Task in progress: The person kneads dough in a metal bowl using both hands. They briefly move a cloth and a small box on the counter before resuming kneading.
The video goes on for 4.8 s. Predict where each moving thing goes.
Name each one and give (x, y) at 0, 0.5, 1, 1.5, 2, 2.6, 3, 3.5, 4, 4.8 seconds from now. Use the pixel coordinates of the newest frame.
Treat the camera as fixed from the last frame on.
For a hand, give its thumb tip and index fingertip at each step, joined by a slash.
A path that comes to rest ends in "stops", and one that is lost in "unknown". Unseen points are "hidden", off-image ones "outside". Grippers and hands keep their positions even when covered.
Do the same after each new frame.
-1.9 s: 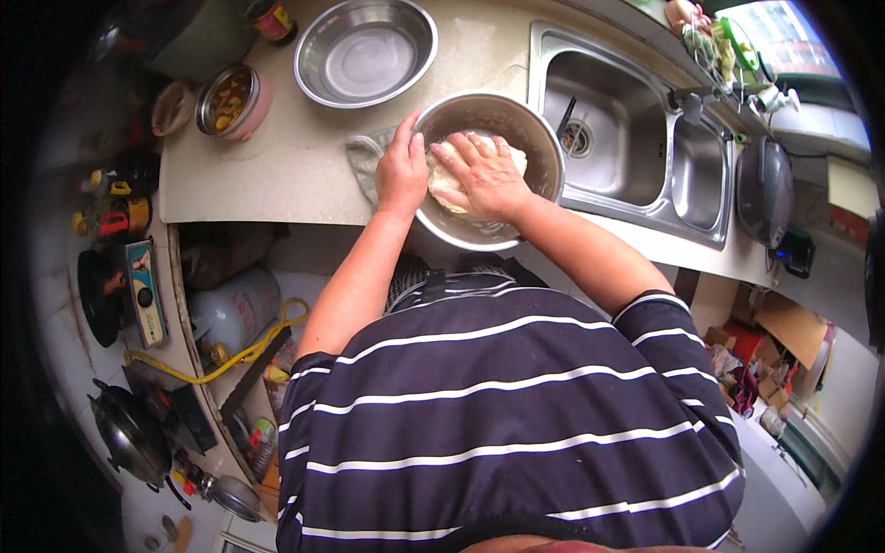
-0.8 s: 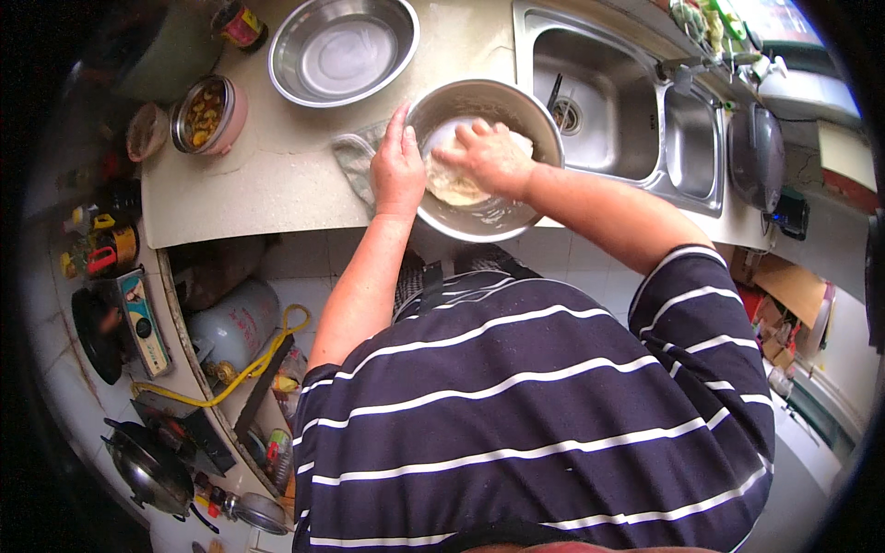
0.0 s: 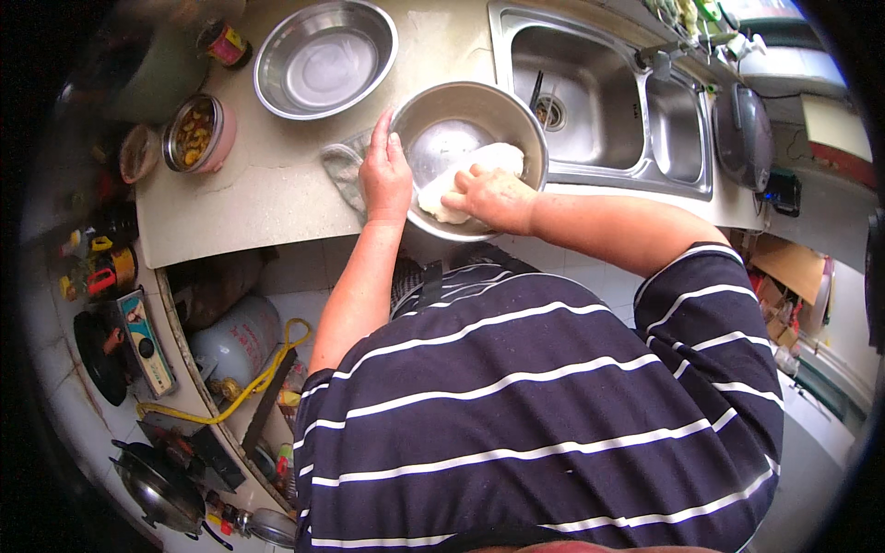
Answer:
white dough lump: (469, 181) (448, 161) (461, 178) (448, 175) (448, 183) (455, 191) (444, 167) (442, 133) (458, 187) (457, 197)
right hand: (474, 210)/(448, 200) (425, 144)/(418, 130) (459, 207)/(445, 191) (444, 182)/(426, 151) (471, 197)/(439, 174) (454, 214)/(443, 202) (427, 138)/(430, 129) (447, 168)/(456, 111) (421, 159)/(418, 137) (464, 203)/(458, 179)

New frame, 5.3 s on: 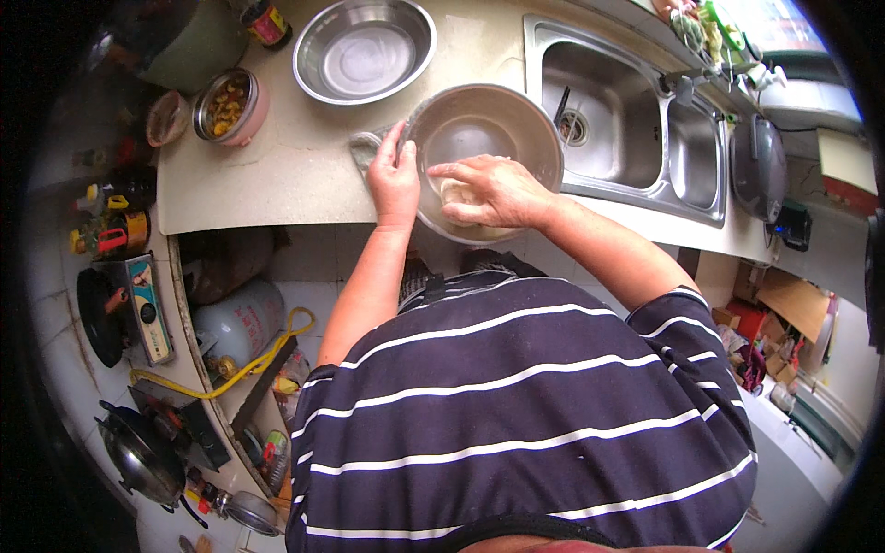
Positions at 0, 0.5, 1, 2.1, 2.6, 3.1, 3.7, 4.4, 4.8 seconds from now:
white dough lump: (466, 198) (457, 187) (447, 168) (454, 167) (469, 176) (456, 162) (453, 152) (471, 169) (456, 157)
right hand: (455, 205)/(441, 175) (432, 197)/(429, 175) (406, 145)/(416, 131) (411, 144)/(426, 134) (442, 202)/(438, 179) (409, 156)/(419, 146) (412, 148)/(419, 136) (445, 200)/(435, 175) (413, 153)/(425, 142)

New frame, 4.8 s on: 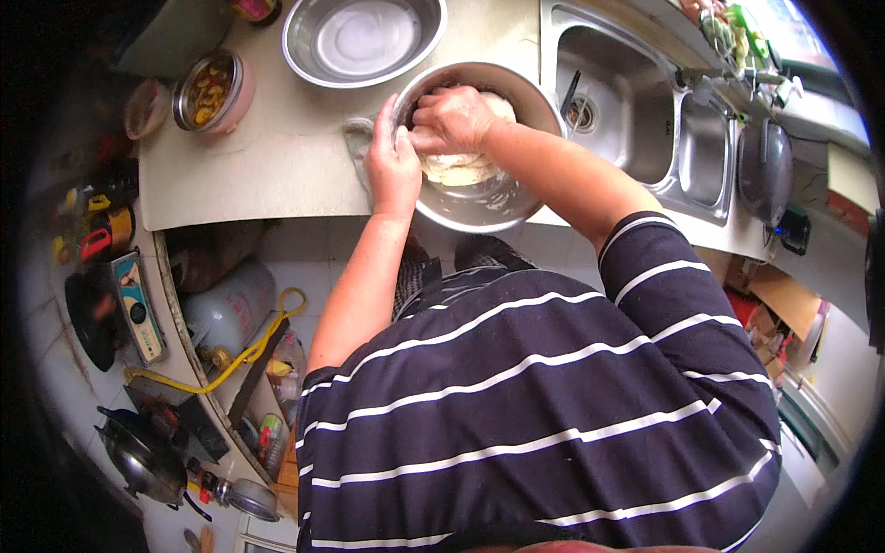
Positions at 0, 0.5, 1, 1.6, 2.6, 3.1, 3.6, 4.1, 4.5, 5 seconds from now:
white dough lump: (462, 144) (497, 177) (460, 155) (487, 174) (472, 169) (455, 157) (482, 177) (469, 164) (462, 163) (469, 175)
right hand: (415, 139)/(429, 127) (512, 202)/(505, 177) (452, 139)/(445, 123) (502, 199)/(481, 184) (436, 147)/(433, 104) (415, 123)/(427, 112) (486, 200)/(474, 179) (430, 133)/(438, 119) (418, 150)/(431, 141) (426, 157)/(438, 143)

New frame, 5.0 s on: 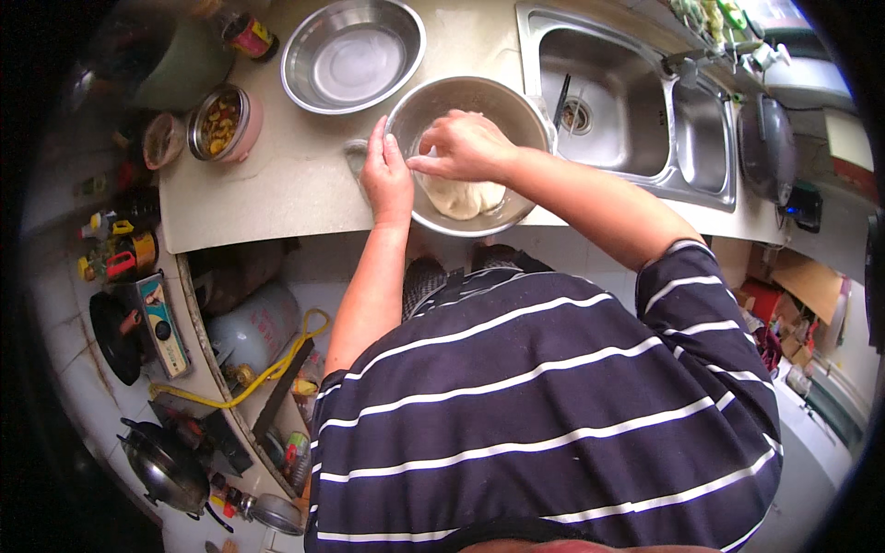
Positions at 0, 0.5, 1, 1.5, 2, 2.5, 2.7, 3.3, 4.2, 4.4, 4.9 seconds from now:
white dough lump: (463, 184) (472, 174) (457, 163) (471, 180) (457, 170) (457, 159) (455, 155) (473, 186) (463, 160) (457, 156) (473, 200)
right hand: (420, 171)/(433, 157) (435, 186)/(438, 167) (410, 135)/(429, 135) (435, 189)/(444, 175) (410, 140)/(426, 143) (407, 156)/(422, 143) (404, 145)/(419, 137) (437, 192)/(446, 179) (413, 170)/(420, 157) (403, 149)/(421, 140) (481, 211)/(464, 186)

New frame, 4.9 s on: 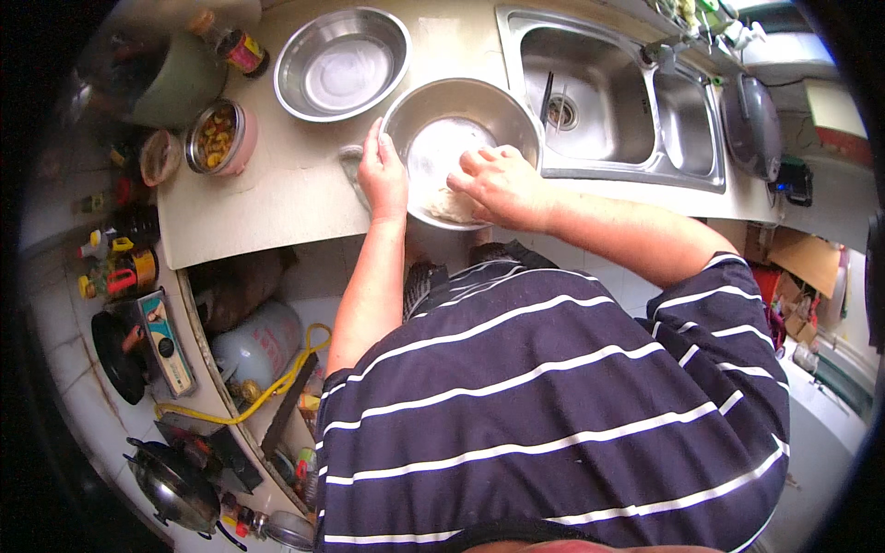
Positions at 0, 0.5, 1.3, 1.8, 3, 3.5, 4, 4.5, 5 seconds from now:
white dough lump: (466, 196) (453, 166) (451, 147) (450, 163) (446, 162) (452, 167) (471, 182) (451, 170) (478, 176)
right hand: (474, 206)/(456, 183) (445, 167)/(428, 143) (438, 142)/(437, 119) (445, 161)/(456, 130) (429, 111)/(445, 134) (396, 131)/(409, 126) (444, 166)/(449, 148) (404, 154)/(413, 145) (451, 192)/(441, 174)

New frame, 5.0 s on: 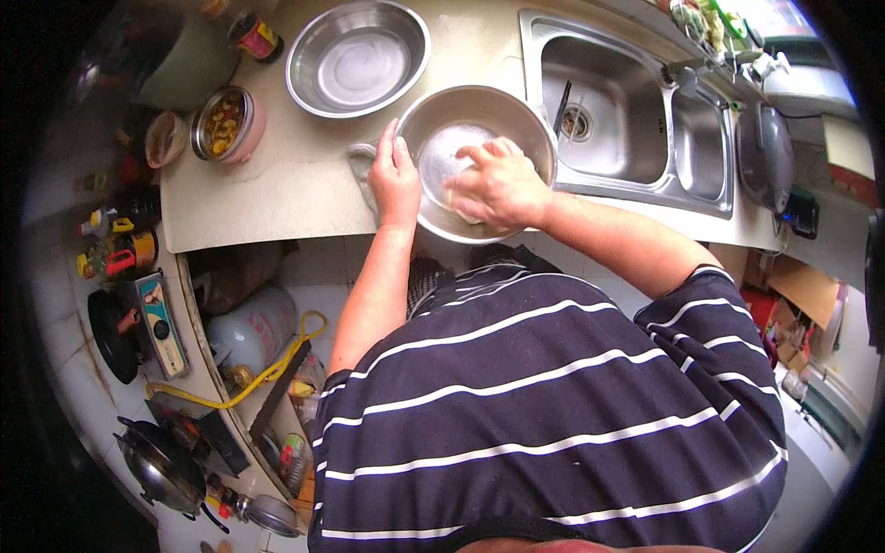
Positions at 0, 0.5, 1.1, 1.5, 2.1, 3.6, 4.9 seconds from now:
white dough lump: (488, 187) (467, 169) (490, 187) (464, 169) (501, 187) (466, 168) (488, 182)
right hand: (460, 201)/(451, 181) (419, 154)/(431, 145) (462, 205)/(461, 186) (413, 157)/(430, 153) (461, 210)/(473, 193) (420, 160)/(437, 162) (461, 184)/(466, 176)

